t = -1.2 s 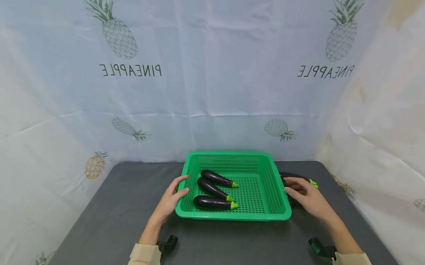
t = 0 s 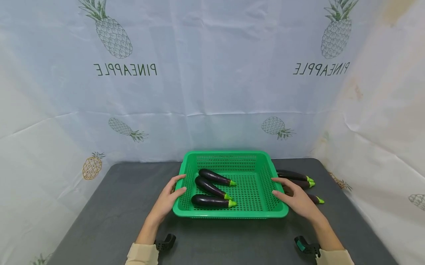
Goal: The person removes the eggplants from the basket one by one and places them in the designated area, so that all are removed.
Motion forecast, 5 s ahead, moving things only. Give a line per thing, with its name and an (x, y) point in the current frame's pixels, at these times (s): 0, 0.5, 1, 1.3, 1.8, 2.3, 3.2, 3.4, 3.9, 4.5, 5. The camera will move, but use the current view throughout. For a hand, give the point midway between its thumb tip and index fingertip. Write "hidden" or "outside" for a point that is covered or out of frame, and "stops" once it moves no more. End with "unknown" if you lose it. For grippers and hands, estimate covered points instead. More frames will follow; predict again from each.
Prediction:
dark purple eggplant: (216, 177) (216, 177) (216, 177) (216, 177) (216, 177) (216, 177) (221, 179) (221, 179) (221, 175) (219, 168) (215, 166)
left hand: (184, 183) (182, 180) (192, 182) (204, 186) (217, 177) (225, 172) (225, 177) (225, 180) (226, 176) (222, 169) (218, 167)

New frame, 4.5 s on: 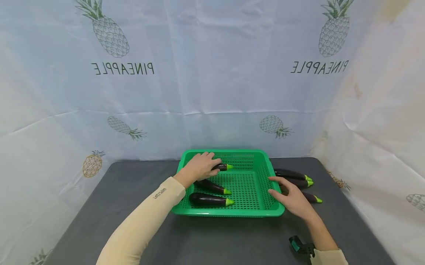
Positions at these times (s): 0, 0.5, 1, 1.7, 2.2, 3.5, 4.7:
dark purple eggplant: (216, 167) (212, 165) (201, 167) (181, 164) (167, 165) (157, 186) (154, 186)
left hand: (220, 168) (215, 166) (204, 168) (183, 166) (169, 166) (159, 189) (162, 179)

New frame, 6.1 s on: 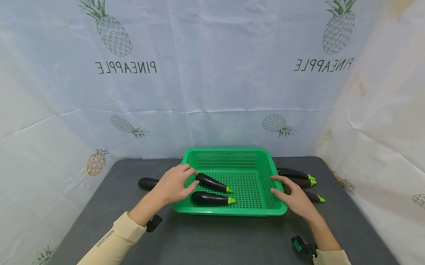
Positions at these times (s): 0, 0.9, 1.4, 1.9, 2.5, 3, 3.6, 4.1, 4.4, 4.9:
dark purple eggplant: (212, 199) (212, 199) (219, 200) (218, 200) (216, 194) (214, 190) (208, 185) (199, 182) (191, 183) (171, 178)
left hand: (197, 182) (216, 195) (220, 198) (220, 203) (220, 197) (217, 193) (212, 188) (202, 185) (193, 187) (172, 181)

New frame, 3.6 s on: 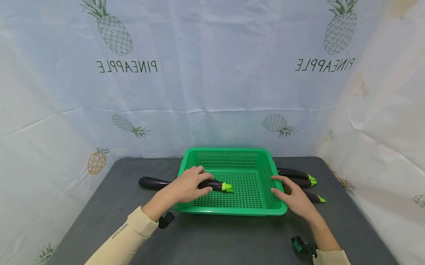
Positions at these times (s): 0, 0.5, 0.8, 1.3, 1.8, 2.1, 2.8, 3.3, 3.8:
dark purple eggplant: (209, 185) (199, 182) (191, 182) (171, 177) (155, 176) (151, 179) (152, 192) stops
left hand: (212, 188) (202, 185) (193, 186) (172, 181) (158, 179) (153, 182) (154, 195) (157, 198) (158, 197)

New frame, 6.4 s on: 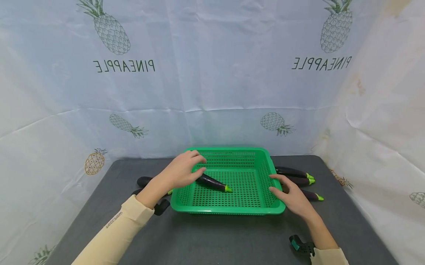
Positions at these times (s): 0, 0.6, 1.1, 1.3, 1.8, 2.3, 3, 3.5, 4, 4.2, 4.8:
dark purple eggplant: (211, 183) (211, 183) (211, 183) (211, 183) (216, 183) (218, 182) (215, 174) (214, 173) (205, 171) (199, 171) (181, 172)
left hand: (205, 170) (220, 171) (221, 178) (219, 182) (218, 187) (221, 186) (219, 178) (219, 177) (210, 175) (204, 175) (185, 176)

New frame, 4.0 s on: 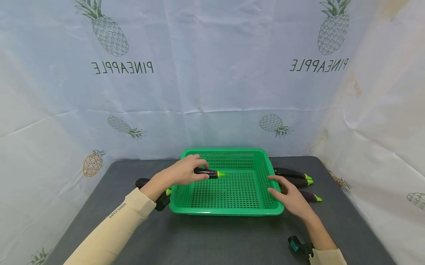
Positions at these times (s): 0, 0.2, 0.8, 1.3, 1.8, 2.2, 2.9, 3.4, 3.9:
dark purple eggplant: (203, 173) (198, 172) (180, 174) (166, 175) (154, 179) (149, 186) (150, 197) (151, 200) (152, 201)
left hand: (208, 176) (203, 176) (183, 177) (170, 178) (159, 181) (153, 187) (156, 201) (156, 205) (157, 205)

